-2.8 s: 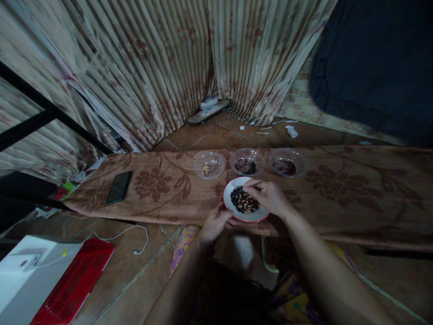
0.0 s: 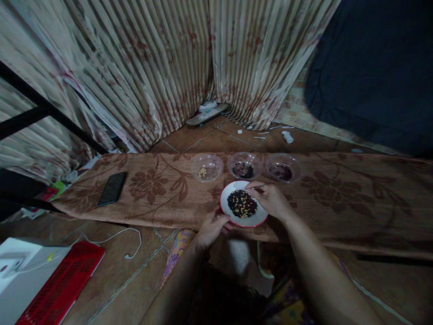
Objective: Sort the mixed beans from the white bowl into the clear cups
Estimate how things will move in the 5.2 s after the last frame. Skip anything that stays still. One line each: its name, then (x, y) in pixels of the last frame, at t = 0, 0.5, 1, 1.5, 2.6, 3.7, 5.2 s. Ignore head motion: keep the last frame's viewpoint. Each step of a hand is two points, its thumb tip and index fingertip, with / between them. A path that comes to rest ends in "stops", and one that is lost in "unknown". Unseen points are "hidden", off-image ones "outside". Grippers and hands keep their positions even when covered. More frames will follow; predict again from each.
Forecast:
metal tweezers: (253, 188) (253, 188) (256, 186) (255, 187) (254, 188) (269, 172) (259, 187)
right hand: (248, 190)/(246, 194) (248, 190)/(246, 194) (250, 188)/(247, 191) (249, 190)/(247, 193) (249, 190)/(246, 192) (261, 171)/(259, 170) (256, 189)/(253, 192)

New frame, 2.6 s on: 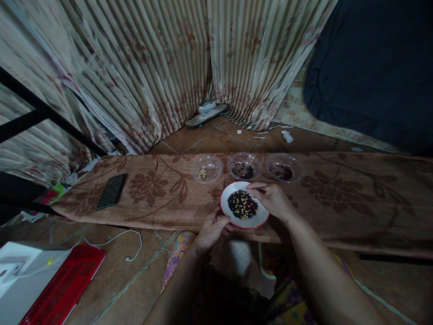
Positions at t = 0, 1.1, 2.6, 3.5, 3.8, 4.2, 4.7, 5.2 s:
metal tweezers: (254, 189) (269, 172) (260, 188) (258, 188) (260, 188) (260, 188) (263, 185) (265, 169)
right hand: (249, 190)/(246, 192) (260, 171)/(259, 171) (256, 190)/(253, 193) (255, 190)/(253, 193) (256, 191)/(253, 193) (255, 191)/(253, 193) (260, 185)/(257, 188) (259, 168)/(257, 170)

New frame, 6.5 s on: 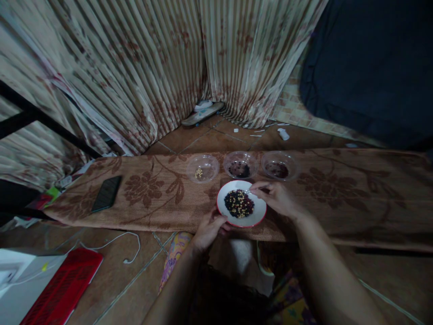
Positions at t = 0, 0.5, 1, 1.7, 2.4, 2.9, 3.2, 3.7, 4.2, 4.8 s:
metal tweezers: (255, 188) (255, 189) (258, 186) (255, 188) (255, 188) (259, 185) (265, 170) (263, 174) (254, 186) (253, 187)
right hand: (252, 192)/(249, 193) (252, 191)/(248, 194) (254, 188)/(251, 190) (252, 191)/(250, 193) (252, 190)/(249, 193) (254, 187)/(253, 189) (258, 169)/(256, 171) (256, 174)/(254, 175) (250, 188)/(248, 190) (249, 189)/(246, 191)

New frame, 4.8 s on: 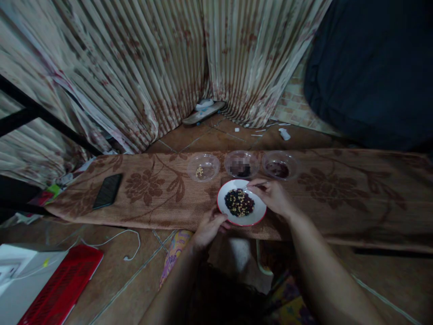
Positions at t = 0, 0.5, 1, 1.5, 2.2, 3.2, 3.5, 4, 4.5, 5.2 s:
metal tweezers: (254, 186) (255, 186) (256, 175) (232, 156) (256, 186) (254, 187) (256, 184) (220, 155) (262, 175) (257, 189)
right hand: (249, 188)/(246, 190) (250, 187)/(247, 190) (248, 177)/(246, 180) (224, 156)/(224, 158) (252, 188)/(249, 189) (252, 190)/(249, 192) (253, 187)/(251, 188) (216, 158)/(215, 158) (256, 173)/(256, 173) (253, 190)/(251, 194)

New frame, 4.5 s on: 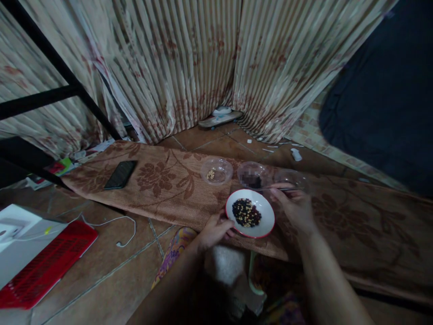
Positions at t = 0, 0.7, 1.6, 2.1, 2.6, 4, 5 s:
metal tweezers: (277, 189) (268, 201) (270, 202) (269, 202) (270, 203) (283, 198) (270, 204)
right hand: (272, 186)/(271, 185) (264, 202)/(261, 205) (268, 203)/(266, 205) (267, 203)/(264, 206) (267, 204)/(265, 207) (281, 200)/(277, 201) (267, 205)/(265, 207)

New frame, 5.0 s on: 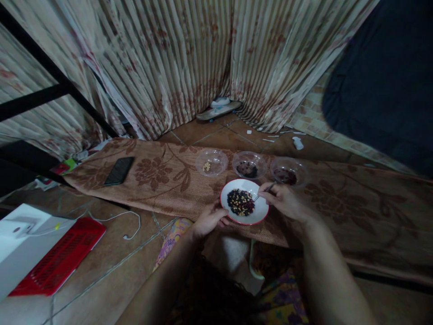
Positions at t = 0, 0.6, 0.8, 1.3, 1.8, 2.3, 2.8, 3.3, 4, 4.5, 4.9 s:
metal tweezers: (262, 192) (263, 192) (265, 190) (311, 172) (271, 187) (263, 190) (263, 191) (264, 191) (318, 170) (273, 184) (266, 189)
right hand: (259, 194)/(259, 196) (260, 195)/(259, 196) (263, 191)/(261, 194) (306, 169)/(305, 173) (268, 187)/(267, 190) (259, 191)/(258, 193) (260, 192)/(259, 194) (260, 192)/(258, 195) (315, 168)/(313, 172) (270, 184)/(269, 187) (262, 190)/(262, 193)

